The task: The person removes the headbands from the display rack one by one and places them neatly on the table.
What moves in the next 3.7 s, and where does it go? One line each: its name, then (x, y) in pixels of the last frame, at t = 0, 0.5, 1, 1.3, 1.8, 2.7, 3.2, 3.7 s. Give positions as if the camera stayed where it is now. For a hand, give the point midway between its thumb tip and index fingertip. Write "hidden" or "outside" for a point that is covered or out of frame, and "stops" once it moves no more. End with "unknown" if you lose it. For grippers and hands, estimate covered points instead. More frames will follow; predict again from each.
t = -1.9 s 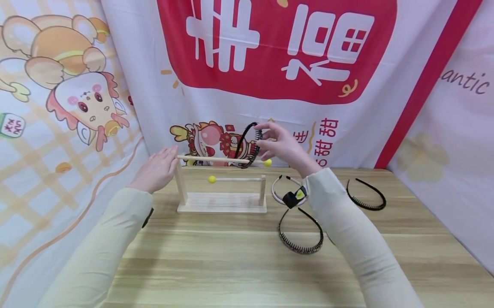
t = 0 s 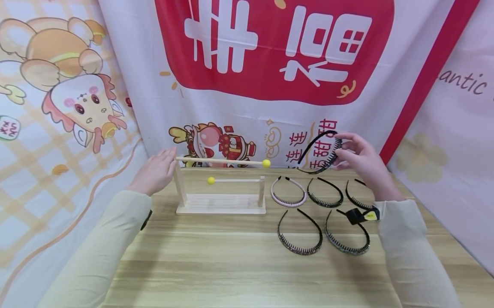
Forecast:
black toothed headband: (320, 152) (346, 158) (368, 172) (380, 181) (389, 202) (398, 230) (396, 234) hidden
right hand: (330, 143) (356, 151) (378, 166) (389, 176) (399, 195) (405, 244) (396, 251) unknown

